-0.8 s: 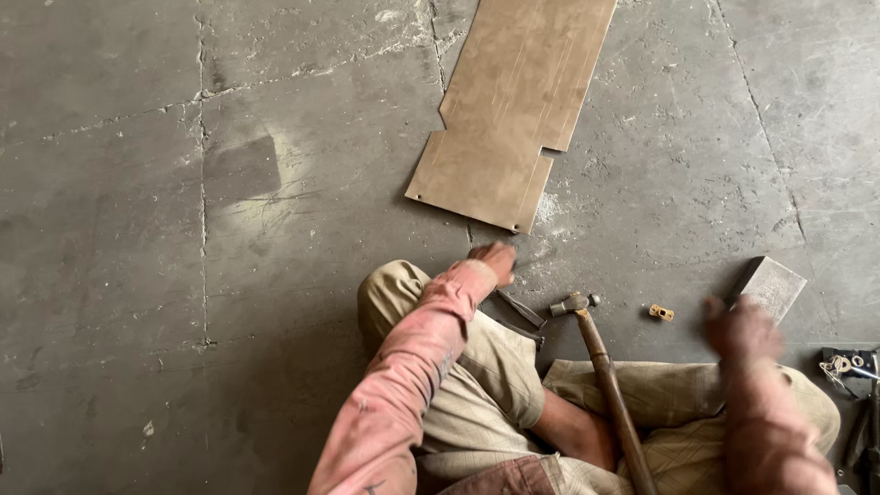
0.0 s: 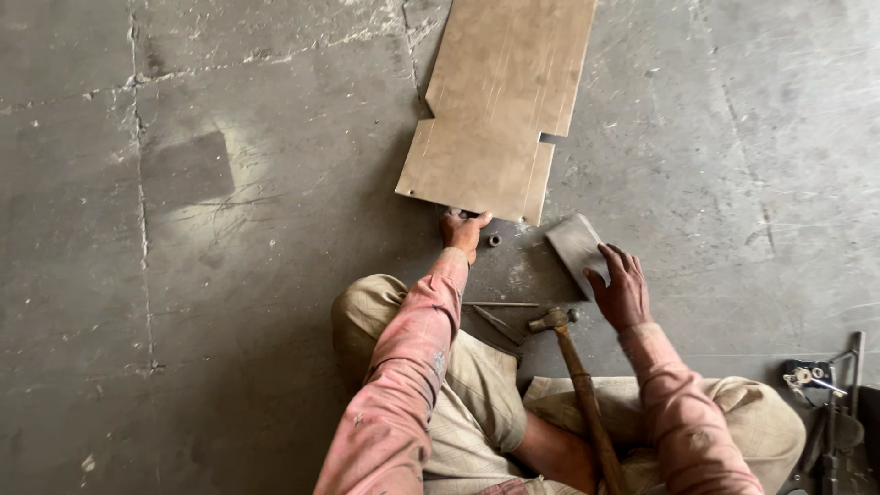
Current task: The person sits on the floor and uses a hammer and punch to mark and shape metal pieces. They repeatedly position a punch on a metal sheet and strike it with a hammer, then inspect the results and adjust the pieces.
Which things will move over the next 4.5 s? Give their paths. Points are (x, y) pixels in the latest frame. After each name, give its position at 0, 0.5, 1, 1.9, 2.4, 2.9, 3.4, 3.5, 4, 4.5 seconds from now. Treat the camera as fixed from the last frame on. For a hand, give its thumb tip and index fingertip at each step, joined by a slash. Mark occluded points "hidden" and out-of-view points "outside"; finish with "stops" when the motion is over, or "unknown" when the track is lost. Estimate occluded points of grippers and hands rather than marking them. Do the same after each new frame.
notched metal sheet: (498, 96) (495, 110) (497, 112) (500, 122) (498, 117) (532, 113) (567, 123) (573, 120) (576, 135) (573, 139)
ball-peen hammer with wooden handle: (580, 385) (592, 373) (576, 258) (577, 254) (578, 267) (625, 259) (609, 285) (600, 286) (585, 271) (623, 277)
rectangular steel block: (580, 253) (543, 258) stops
left hand: (490, 214)/(478, 208) (495, 213)/(480, 196) (497, 214)/(478, 198) (499, 218)/(484, 206) (498, 217)/(481, 203) (555, 233)/(552, 227) (509, 157)/(499, 175) (508, 153)/(506, 162) (513, 157)/(505, 170) (511, 162)/(504, 177)
right hand: (587, 279)/(596, 254) (583, 394)/(589, 351) (587, 297)/(603, 294) (586, 302)/(603, 288) (593, 309)/(608, 304) (619, 316)/(636, 313) (616, 344)/(631, 336) (613, 349)/(627, 336) (601, 323)/(616, 310) (611, 326)/(625, 321)

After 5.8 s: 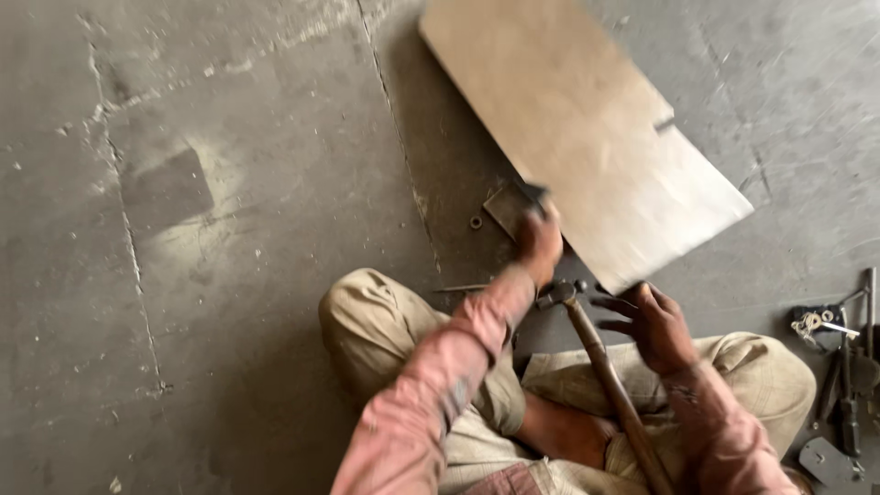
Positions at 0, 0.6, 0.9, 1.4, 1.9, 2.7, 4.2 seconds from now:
notched metal sheet: (584, 138) (603, 164) (480, 140) (458, 148) (452, 145) (448, 156) (411, 155)
ball-peen hammer with wooden handle: (601, 368) (601, 368) (601, 368) (601, 368) (601, 368) (593, 353) (585, 340)
rectangular steel block: (506, 209) (506, 209) (540, 229) (651, 210) (730, 241) stops
thin metal rod punch: (465, 287) (465, 287) (465, 287) (465, 287) (465, 287) (429, 195) (354, 199)
left hand: (550, 203)/(551, 221) (522, 182)/(517, 179) (445, 192)/(442, 184) (434, 197)/(432, 196) (433, 191)/(435, 201) (448, 219)/(452, 210) (389, 192)/(395, 192)
right hand: (643, 286)/(624, 281) (725, 300)/(703, 301) (548, 251)/(581, 215) (635, 250)/(685, 220) (623, 293)/(636, 281) (590, 379)/(594, 369) (557, 200)/(552, 201)

